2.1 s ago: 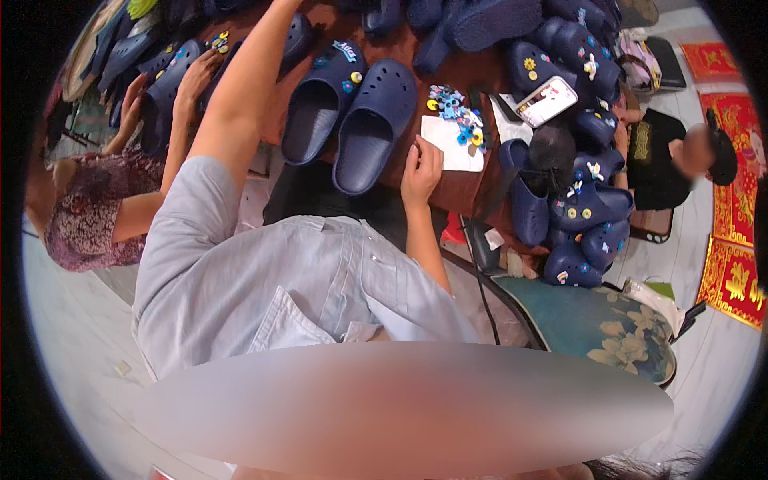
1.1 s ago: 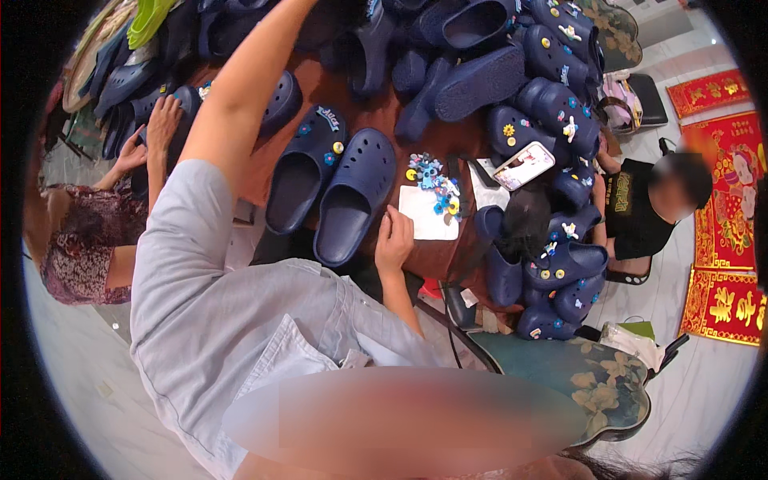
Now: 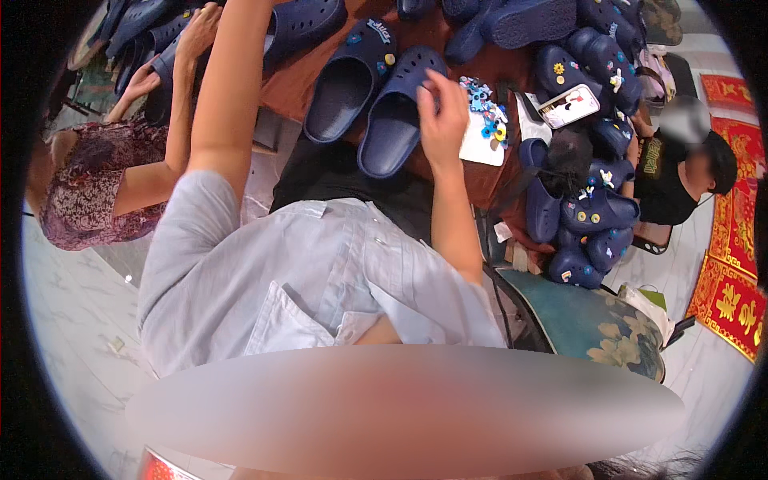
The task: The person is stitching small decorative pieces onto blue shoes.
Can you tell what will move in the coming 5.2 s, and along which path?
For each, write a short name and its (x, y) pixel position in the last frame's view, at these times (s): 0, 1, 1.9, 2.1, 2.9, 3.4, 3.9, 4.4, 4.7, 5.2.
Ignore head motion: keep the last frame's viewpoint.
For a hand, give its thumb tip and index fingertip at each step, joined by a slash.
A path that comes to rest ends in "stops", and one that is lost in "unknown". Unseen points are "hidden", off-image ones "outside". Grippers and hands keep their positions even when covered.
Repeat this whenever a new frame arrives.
round yellow charm: (389, 59) (389, 59) hidden hidden hidden hidden (406, 49) hidden hidden hidden
left hand: outside (311, 116)/(307, 86) (354, 49)/(331, 55) (351, 47)/(335, 51) (348, 45)/(336, 46) (347, 44)/(340, 46) (353, 49)/(342, 49) (349, 48)/(343, 50) (342, 48)/(337, 50) (343, 40)/(335, 46)
right hand: (421, 95)/(429, 78) outside (381, 42)/(393, 38) (390, 43)/(393, 37) (378, 43)/(392, 41) (392, 51)/(398, 43) (413, 39)/(401, 41) (369, 31)/(389, 17) (378, 23)/(381, 18) (373, 28)/(383, 20)

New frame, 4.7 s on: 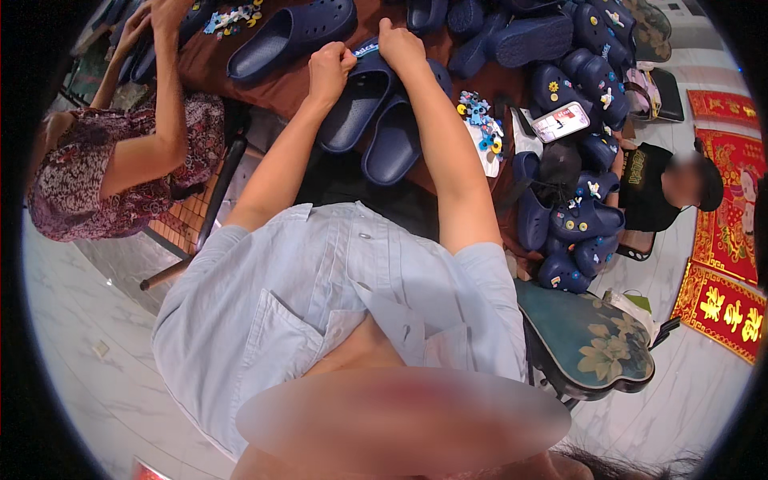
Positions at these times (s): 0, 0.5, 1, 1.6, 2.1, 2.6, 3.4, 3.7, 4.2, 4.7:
navy blue clog: (359, 94) (359, 94) (359, 96) (381, 76) stops
left hand: (352, 55)/(347, 57) (354, 48)/(346, 53) (355, 48)/(346, 54) (392, 47)/(385, 43) (472, 120)/(473, 114) (455, 126)/(465, 120) stops
right hand: (387, 33)/(390, 28) (381, 37)/(391, 30) (386, 39)/(391, 28) (458, 97)/(467, 94) (525, 125)/(545, 138) (528, 121)/(549, 135) (526, 122)/(544, 134) (530, 122)/(553, 137) (536, 121)/(557, 136) (518, 119)/(531, 131)

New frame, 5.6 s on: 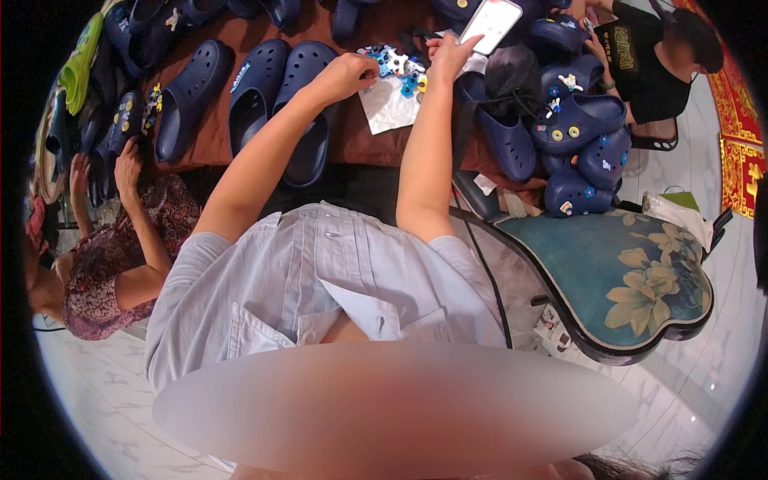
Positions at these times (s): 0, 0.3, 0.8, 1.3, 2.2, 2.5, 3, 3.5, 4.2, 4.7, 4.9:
right hand: (447, 35)/(483, 36) (459, 27)/(500, 20) (468, 19)/(505, 14) (442, 37)/(478, 41) (438, 42)/(473, 42) (446, 44)/(482, 46) (448, 40)/(484, 41) (413, 46)/(422, 34) (472, 25)/(512, 13) (474, 26)/(509, 12) (481, 29)/(518, 17)

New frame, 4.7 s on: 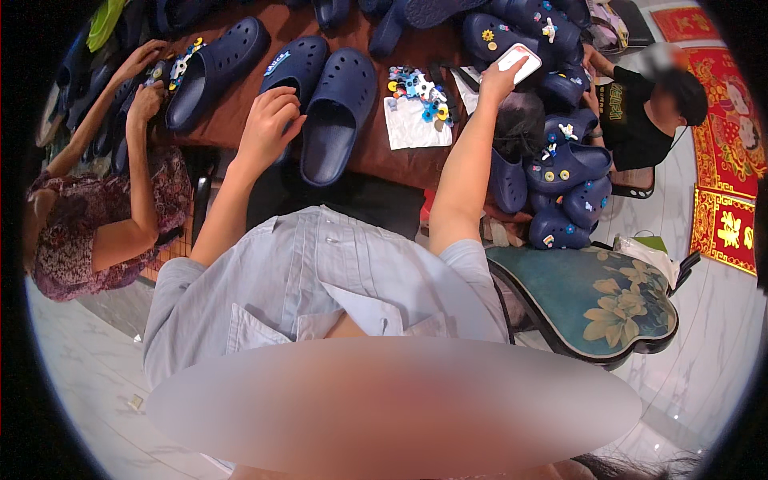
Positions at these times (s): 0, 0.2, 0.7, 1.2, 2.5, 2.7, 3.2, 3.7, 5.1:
blue and white lettering charm: (277, 62) (277, 62) (277, 62) hidden (319, 61) (337, 75) (429, 115) hidden hidden
left hand: (301, 119)/(293, 116) (301, 120)/(292, 117) (280, 101)/(276, 96) (289, 56)/(271, 50) (316, 66)/(319, 52) (333, 79)/(331, 64) (305, 96)/(304, 80) (317, 113)/(318, 91) (313, 111)/(319, 88)
right hand: (494, 68)/(526, 61) (501, 73)/(536, 68) (420, 98)/(421, 88) (347, 77)/(346, 68) (313, 83)/(324, 58) (327, 87)/(335, 72) (429, 117)/(438, 110) (431, 101)/(430, 86) (456, 89)/(460, 86)

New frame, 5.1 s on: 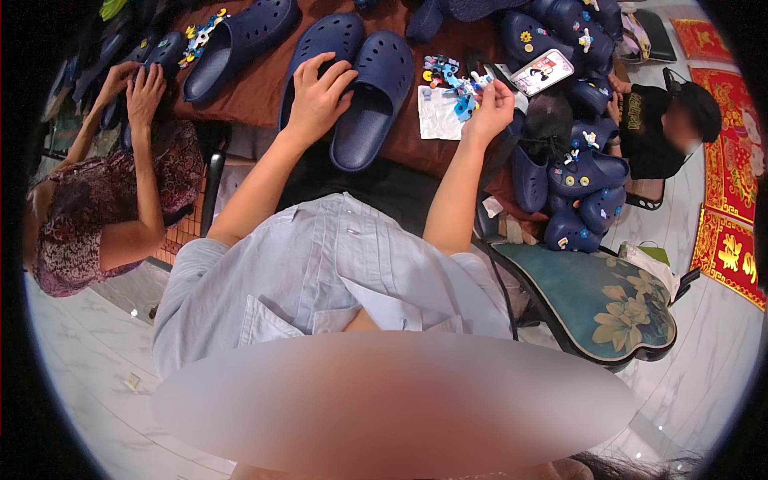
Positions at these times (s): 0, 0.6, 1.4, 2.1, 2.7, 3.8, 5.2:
white cartoon character charm: (481, 82) (413, 84) (351, 111) (353, 111) (360, 90) (412, 55) (391, 45)
left hand: (346, 94)/(356, 71) (410, 87)/(411, 75) (352, 116)/(338, 109) (355, 119)/(355, 106) (363, 100)/(358, 89) (403, 83)/(403, 74) (394, 91)/(392, 86)
right hand: (491, 86)/(494, 83) (448, 76)/(463, 61) (507, 79)/(534, 89) (491, 79)/(521, 82) (370, 99)/(371, 87) (421, 52)/(423, 49) (404, 58)/(396, 46)

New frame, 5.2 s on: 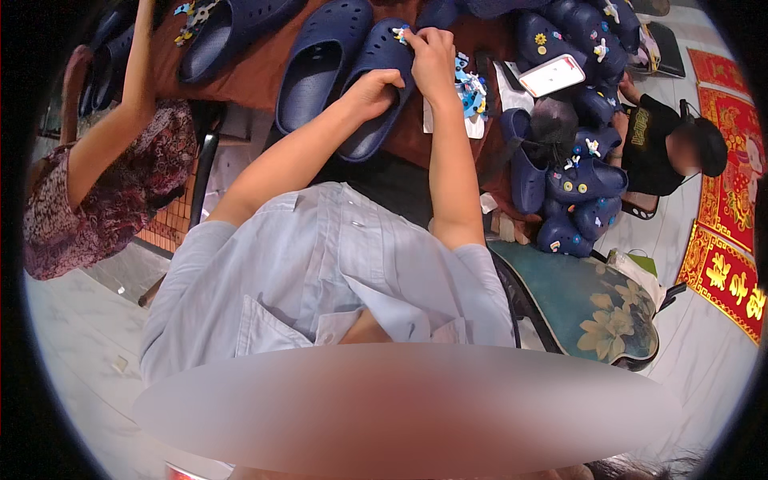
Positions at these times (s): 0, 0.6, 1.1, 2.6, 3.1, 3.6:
right hand: (413, 48)/(406, 34) (405, 44)/(405, 36) (432, 60)/(430, 38) (460, 78)/(469, 64) (466, 100)/(467, 91) (453, 95)/(458, 90)

